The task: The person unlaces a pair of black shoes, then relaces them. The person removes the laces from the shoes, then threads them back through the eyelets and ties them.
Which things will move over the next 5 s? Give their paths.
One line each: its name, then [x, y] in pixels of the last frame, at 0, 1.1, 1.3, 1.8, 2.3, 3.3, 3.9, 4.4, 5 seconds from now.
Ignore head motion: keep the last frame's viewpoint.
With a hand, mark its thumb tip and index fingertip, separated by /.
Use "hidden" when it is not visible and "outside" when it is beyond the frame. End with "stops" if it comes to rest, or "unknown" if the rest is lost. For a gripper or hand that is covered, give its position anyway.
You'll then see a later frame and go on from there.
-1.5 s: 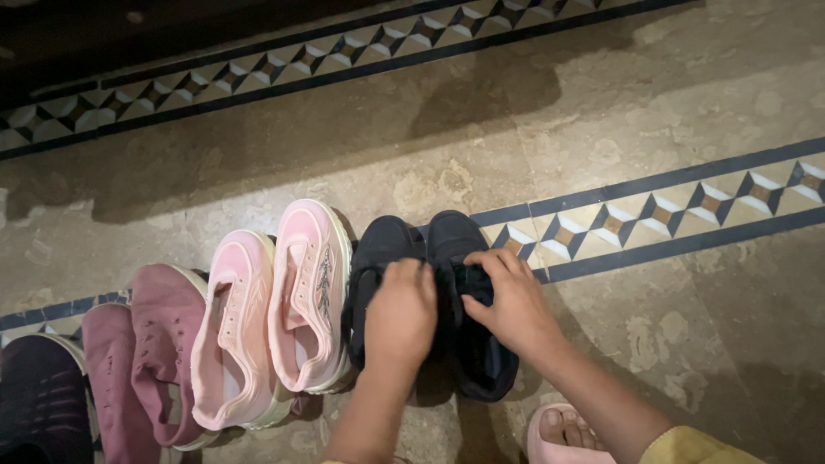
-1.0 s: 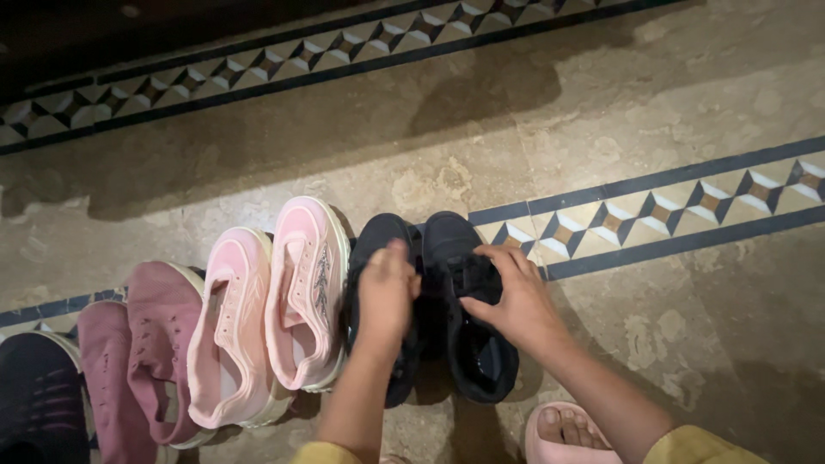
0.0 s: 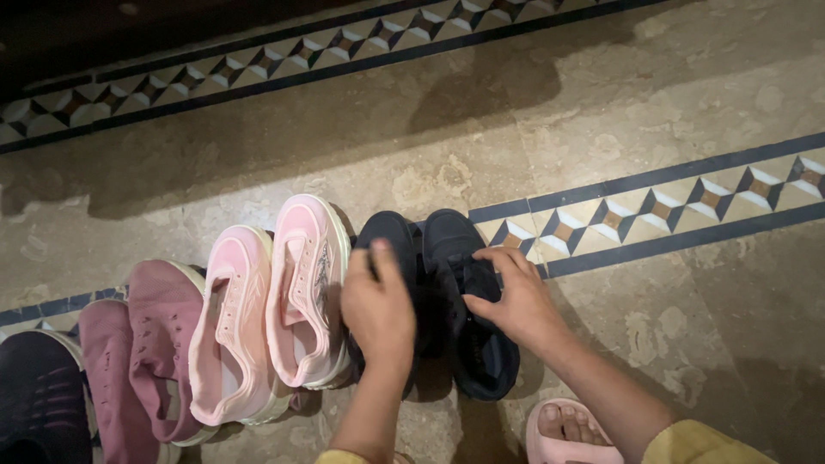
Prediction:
black shoelace: [432, 271] [453, 277] [468, 285] [477, 294] [479, 291] [476, 285] [476, 286] [477, 287] [494, 282]
left hand: [380, 245]/[379, 267] [464, 273]/[447, 287] [477, 287]/[461, 299] [462, 295]/[470, 288] [475, 304]/[472, 287] [475, 305]/[471, 295] [474, 296]/[466, 298] [479, 300]/[473, 293] [481, 324]/[473, 297]
right hand: [467, 302]/[479, 254] [487, 313]/[491, 285] [485, 314]/[492, 285] [490, 308]/[492, 288] [500, 298]/[489, 289] [504, 296]/[489, 291] [502, 296]/[488, 288] [501, 294]/[488, 288] [508, 271]/[502, 275]

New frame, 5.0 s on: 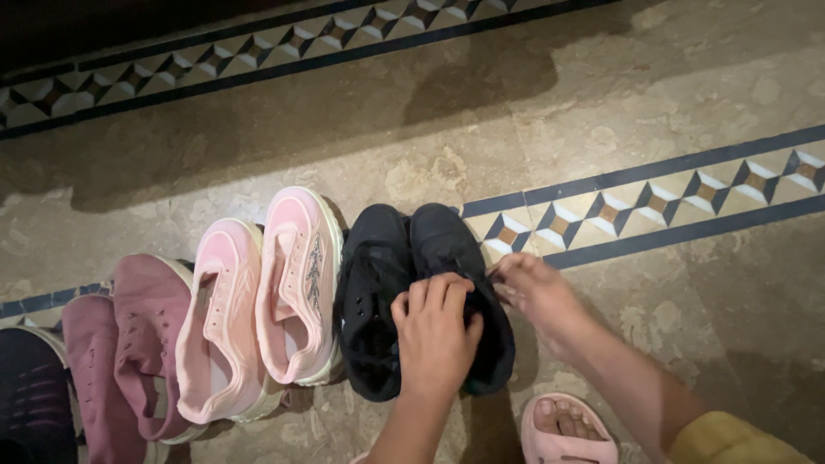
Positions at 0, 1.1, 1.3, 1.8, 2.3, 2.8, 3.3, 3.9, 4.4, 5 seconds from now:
black sneaker: [465, 299] [462, 295] [460, 296] [460, 294] [465, 292] [465, 291] [467, 291] [465, 289] [464, 290] [456, 275]
black shoelace: [490, 275] [485, 263] [507, 254] [518, 225] [516, 250] [451, 277] [453, 288] [450, 286] [449, 285] [428, 255]
left hand: [478, 315]/[469, 289] [480, 266]/[472, 250] [491, 283]/[488, 267] [497, 272]/[489, 272] [486, 258]/[469, 226] [468, 311]/[447, 300] [451, 306]/[450, 301] [446, 302]/[450, 302] [445, 302]/[451, 301] [423, 255]/[414, 256]
right hand: [504, 263]/[498, 267] [493, 252]/[484, 270] [525, 205]/[512, 215] [543, 162]/[522, 167] [520, 182]/[513, 163] [469, 271]/[466, 263] [469, 296]/[469, 289] [465, 295]/[463, 290] [466, 303]/[464, 295] [462, 286]/[461, 271]

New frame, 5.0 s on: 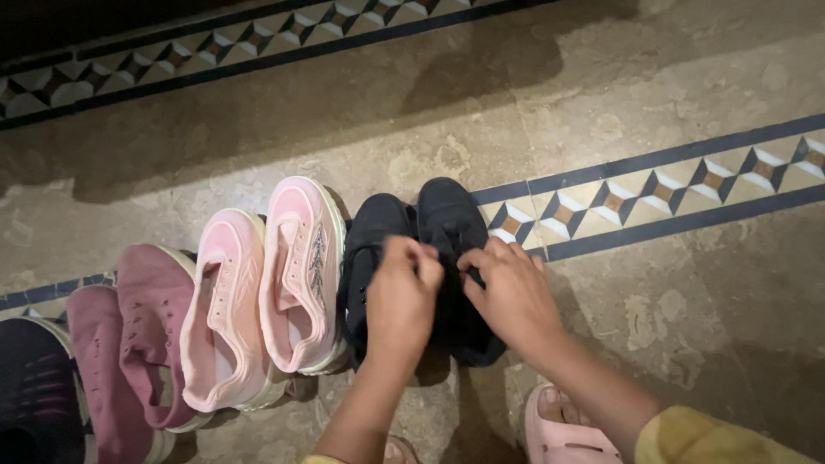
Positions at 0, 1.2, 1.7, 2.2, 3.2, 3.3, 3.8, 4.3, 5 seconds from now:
black shoelace: [432, 251] [364, 249] [420, 256] [424, 234] [402, 235] [397, 248] [387, 223] [396, 221] [384, 228]
left hand: [427, 251]/[418, 253] [400, 233]/[403, 229] [393, 274]/[392, 292] [424, 225]/[409, 217] [356, 177]/[372, 160] [326, 197]/[337, 177] [389, 239]/[331, 219] [458, 231]/[454, 224] [440, 230]/[440, 222]
right hand: [466, 282]/[464, 267] [459, 290]/[445, 261] [468, 294]/[475, 221] [469, 291]/[471, 229] [425, 273]/[420, 269] [460, 256]/[454, 256] [477, 254]/[468, 222] [469, 236]/[470, 225] [459, 266]/[483, 238]

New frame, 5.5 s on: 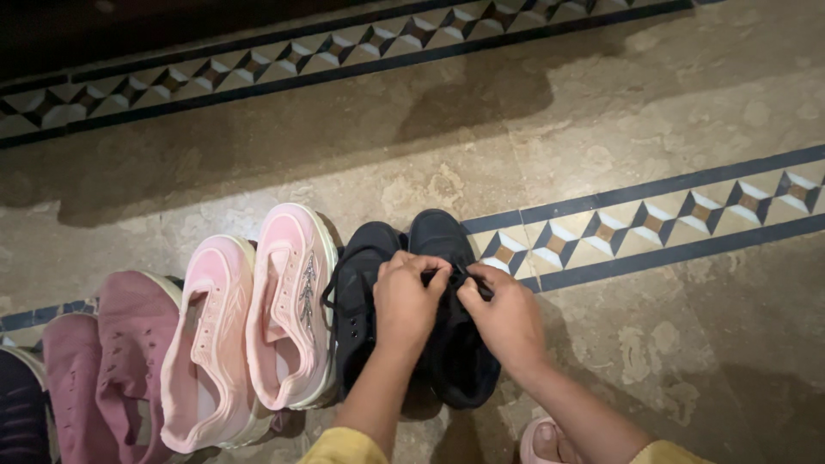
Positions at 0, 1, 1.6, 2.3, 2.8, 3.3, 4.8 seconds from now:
black sneaker: [454, 308] [455, 304] [457, 304] [456, 304] [458, 301] [458, 292] [462, 297]
black shoelace: [445, 272] [461, 272] [461, 270] [463, 271] [464, 271] [476, 249] [488, 259]
left hand: [447, 271]/[441, 267] [454, 264]/[453, 267] [455, 271]/[450, 267] [455, 270]/[453, 265] [455, 271]/[451, 262] [478, 272]/[466, 240] [490, 299]/[474, 261]
right hand: [464, 281]/[472, 267] [473, 274]/[473, 260] [467, 278]/[473, 262] [474, 274]/[475, 263] [473, 258]/[476, 256] [484, 244]/[488, 243] [492, 271]/[499, 254]

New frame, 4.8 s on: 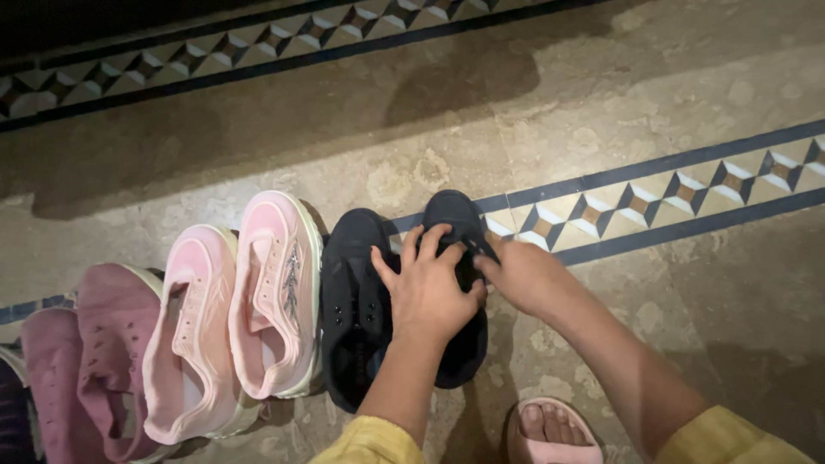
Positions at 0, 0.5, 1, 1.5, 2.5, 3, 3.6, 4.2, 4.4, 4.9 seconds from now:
black shoelace: [477, 250] [489, 191] [518, 200] [492, 219] [471, 238] [444, 249] [445, 246] [444, 258] stops
left hand: [480, 290]/[463, 252] [453, 252]/[448, 245] [468, 285]/[439, 236] [446, 277]/[425, 250] [450, 246]/[454, 244] [441, 234]/[445, 242] [448, 270]/[409, 262] [432, 278]/[414, 267] [429, 278]/[416, 267] [441, 273]/[421, 269]
right hand: [482, 262]/[488, 245] [473, 200]/[473, 221] [513, 211]/[505, 221] [494, 220]/[499, 199] [486, 245]/[495, 225] [452, 262]/[452, 246] [446, 241]/[449, 230] [443, 265]/[441, 255] [442, 271]/[440, 262] [443, 271]/[441, 263]

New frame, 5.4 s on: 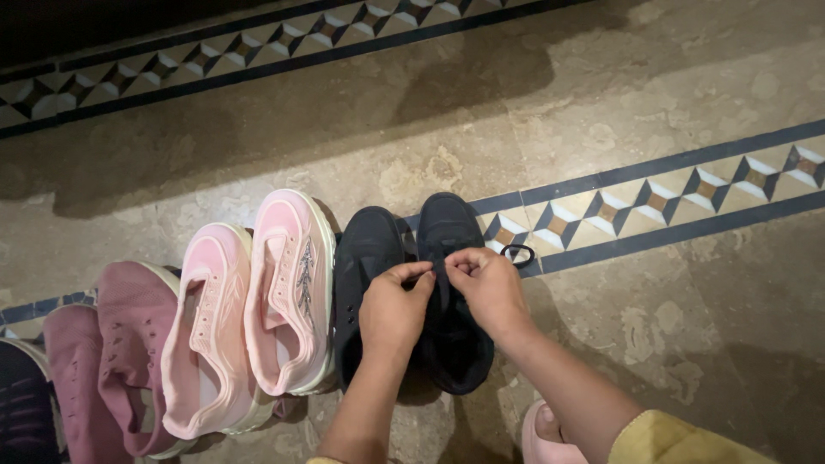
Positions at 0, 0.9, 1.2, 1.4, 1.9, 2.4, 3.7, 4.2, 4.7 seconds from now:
black shoelace: [445, 267] [426, 259] [438, 270] [423, 262] [423, 255] [401, 253] [414, 243] [407, 251] [453, 245]
left hand: [431, 275]/[425, 267] [328, 219]/[335, 219] [431, 269]/[410, 286] [387, 231]/[390, 244] [426, 242]/[401, 232] [363, 218]/[377, 242] [407, 221]/[422, 205] [374, 230]/[389, 215] [450, 234]/[450, 237]
right hand: [449, 270]/[451, 265] [453, 278]/[475, 236] [454, 282]/[492, 219] [449, 284]/[492, 223] [457, 269]/[464, 248] [446, 285]/[467, 228] [437, 265]/[431, 245] [435, 289]/[432, 278] [460, 246]/[462, 237]

